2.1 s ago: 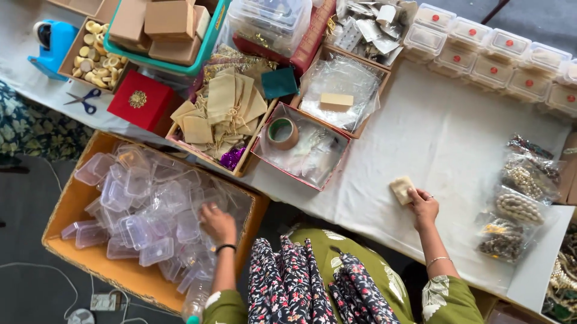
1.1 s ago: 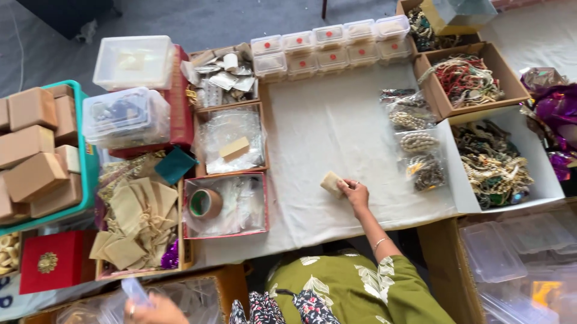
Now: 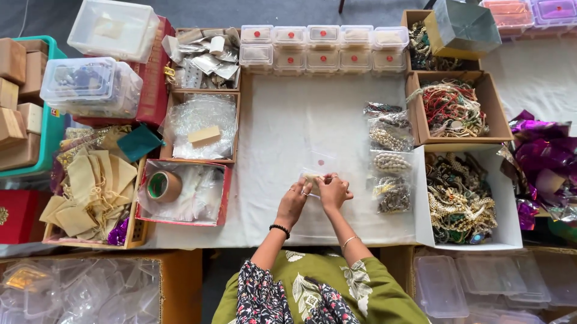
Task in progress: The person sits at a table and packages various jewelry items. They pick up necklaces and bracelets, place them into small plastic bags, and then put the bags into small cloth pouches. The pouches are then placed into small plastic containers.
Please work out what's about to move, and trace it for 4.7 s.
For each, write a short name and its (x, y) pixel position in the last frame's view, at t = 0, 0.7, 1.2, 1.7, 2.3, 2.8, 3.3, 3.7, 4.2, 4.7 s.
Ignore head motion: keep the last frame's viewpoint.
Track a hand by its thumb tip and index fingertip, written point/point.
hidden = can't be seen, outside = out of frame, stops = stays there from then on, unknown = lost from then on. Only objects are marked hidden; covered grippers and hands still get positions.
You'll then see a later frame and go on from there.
small clear plastic container with red sticker: (315, 180) (314, 187) (307, 184) (307, 186) (296, 98) (286, 55) stops
cream multi-strand bead necklace: hidden hidden hidden hidden hidden hidden hidden hidden (456, 177) (501, 173)
left hand: (299, 195)/(308, 184) (297, 197)/(305, 191) (289, 194)/(288, 182) (291, 191)/(289, 184) (286, 193)/(282, 180) (285, 195)/(282, 183) (287, 195)/(284, 183) (284, 193)/(281, 182) (286, 190)/(284, 182) (292, 165)/(295, 163)
right hand: (316, 178)/(324, 178) (328, 190)/(332, 174) (311, 200)/(321, 189) (312, 201)/(320, 189) (304, 108)/(310, 102) (288, 68)/(295, 48) (288, 91)/(299, 76) (326, 172)/(327, 164) (442, 179)/(459, 179) (526, 170)/(529, 169)

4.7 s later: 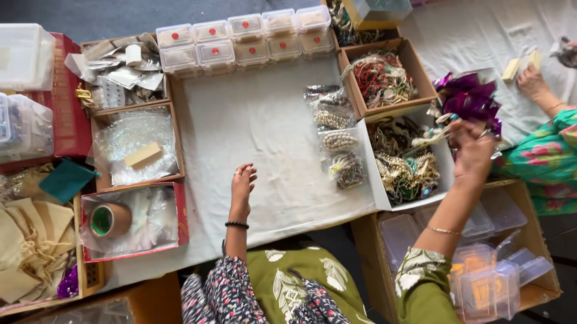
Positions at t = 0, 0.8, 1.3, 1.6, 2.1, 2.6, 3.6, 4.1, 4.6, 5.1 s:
cream multi-strand bead necklace: (436, 133) (477, 107) (399, 90) (388, 80) (388, 80) hidden hidden hidden hidden hidden
white bead bracelet: hidden hidden hidden hidden (404, 79) (410, 69) (295, 106) (247, 145) (251, 169) (239, 165)
left hand: (248, 167)/(251, 164) (248, 194)/(254, 194) (248, 193)/(254, 193) (245, 189)/(251, 190) (247, 187)/(253, 189) (251, 187)/(256, 187) (291, 127)/(285, 106) (207, 160)/(214, 162) (236, 161)/(258, 169) (223, 162)/(243, 153)
right hand: (456, 125)/(458, 123) (512, 94)/(523, 92) (401, 86)/(417, 74) (370, 91)/(366, 99) (414, 69)/(412, 68) (422, 61)/(425, 64) (304, 97)/(302, 95) (278, 136)/(275, 138) (254, 153)/(257, 149) (251, 165)/(251, 161)

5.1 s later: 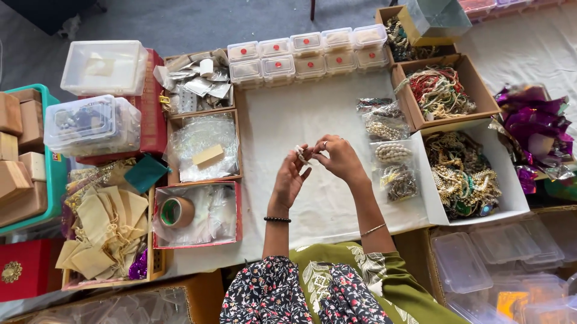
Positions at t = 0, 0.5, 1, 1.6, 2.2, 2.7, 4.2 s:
white bead bracelet: (302, 155) (308, 164) (311, 172) (322, 176) (329, 163) (362, 134) (298, 157)
left hand: (289, 151)/(305, 145) (316, 167)/(315, 166) (315, 179)/(314, 176) (315, 170)/(318, 171) (284, 179)/(292, 178) (255, 209)/(258, 208) (203, 182)/(202, 182)
right hand: (314, 155)/(314, 151) (312, 162)/(305, 158) (310, 164)/(304, 164) (316, 168)/(312, 168) (332, 148)/(321, 148) (364, 116)/(351, 118) (290, 143)/(286, 144)

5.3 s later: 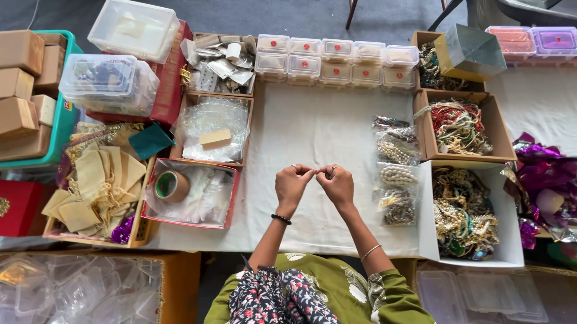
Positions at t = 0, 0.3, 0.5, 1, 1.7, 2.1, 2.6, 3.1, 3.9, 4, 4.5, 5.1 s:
white bead bracelet: hidden hidden hidden hidden (336, 168) (324, 160) (313, 166) (318, 164) (312, 166) (313, 168) (311, 174) (298, 181)
small clear plastic bag: (315, 176) (324, 179) (334, 181) (336, 182) (318, 170) (321, 163) (313, 164) (317, 161) (311, 163) (313, 166) (311, 173) (298, 180)
left hand: (314, 169)/(310, 170) (324, 186)/(324, 158) (331, 194)/(338, 161) (336, 195)/(340, 172) (320, 181)/(316, 159) (329, 176)/(320, 153) (327, 168)/(316, 148) (313, 159)/(316, 160) (304, 156)/(310, 157) (307, 159)/(311, 159) (299, 168)/(309, 164) (288, 173)/(292, 170)
right hand: (319, 171)/(319, 170) (330, 176)/(331, 178) (336, 181)/(338, 182) (335, 181)/(339, 182) (334, 160)/(329, 161) (329, 148)/(325, 140) (315, 169)/(317, 162) (323, 159)/(325, 157) (323, 171)/(324, 164) (323, 169)/(324, 162) (325, 173)/(320, 168) (307, 183)/(306, 175)

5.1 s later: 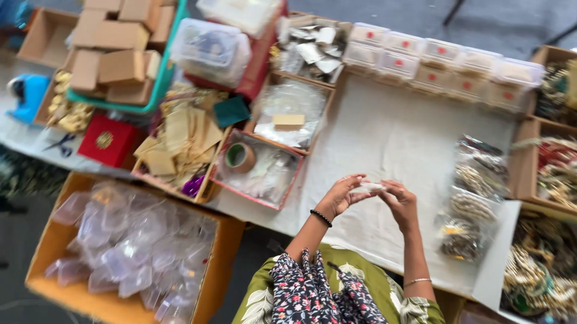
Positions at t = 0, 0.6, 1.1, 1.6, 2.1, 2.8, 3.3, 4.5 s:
white bead bracelet: (368, 188) (389, 186) (394, 194) (333, 166) hidden hidden hidden hidden
small clear plastic bag: (368, 187) (388, 182) (393, 190) (331, 165) hidden hidden hidden hidden
beige cloth pouch: hidden (178, 126) (178, 126) (305, 132) (374, 164) (398, 182) (393, 192) (382, 172)
left hand: (358, 177)/(362, 174) (220, 214)/(226, 213) (175, 159)/(179, 145) (311, 149)/(307, 131) (385, 176)/(382, 171) (389, 172)/(388, 168) (378, 186)/(385, 176) (372, 190)/(371, 191)
right hand: (377, 193)/(379, 184) (394, 179)/(389, 181) (400, 189)/(396, 190) (344, 167)/(338, 167) (388, 178)/(391, 177) (413, 190)/(414, 182) (408, 183)/(408, 176) (395, 190)/(393, 191)

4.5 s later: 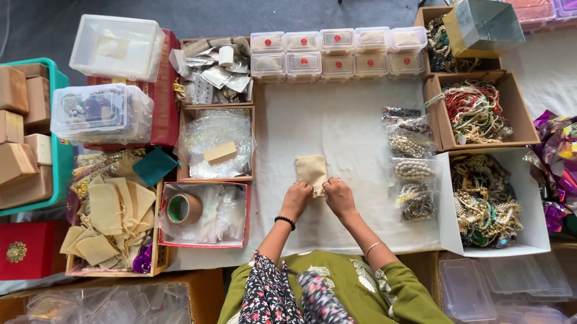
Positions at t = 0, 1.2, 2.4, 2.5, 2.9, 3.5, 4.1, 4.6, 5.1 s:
beige cloth pouch: (311, 172) (310, 169) (302, 188) (303, 191) (321, 172) (321, 169) (326, 180) (327, 186) (349, 185)
small clear plastic container: hidden hidden hidden hidden hidden hidden hidden (132, 225) (323, 187)
left hand: (309, 192)/(308, 194) (303, 185)/(305, 182) (292, 184)/(289, 186) (295, 193)/(294, 198) (237, 238)/(245, 237) (171, 272)/(159, 281) (147, 295)/(134, 295) (133, 247)/(112, 251) (309, 195)/(307, 186)
right hand: (327, 187)/(326, 187) (324, 179)/(323, 179) (307, 194)/(303, 182) (310, 192)/(306, 184) (326, 175)/(324, 177) (323, 173)/(324, 173) (332, 184)/(331, 186) (334, 190)/(332, 192) (359, 189)/(356, 182)

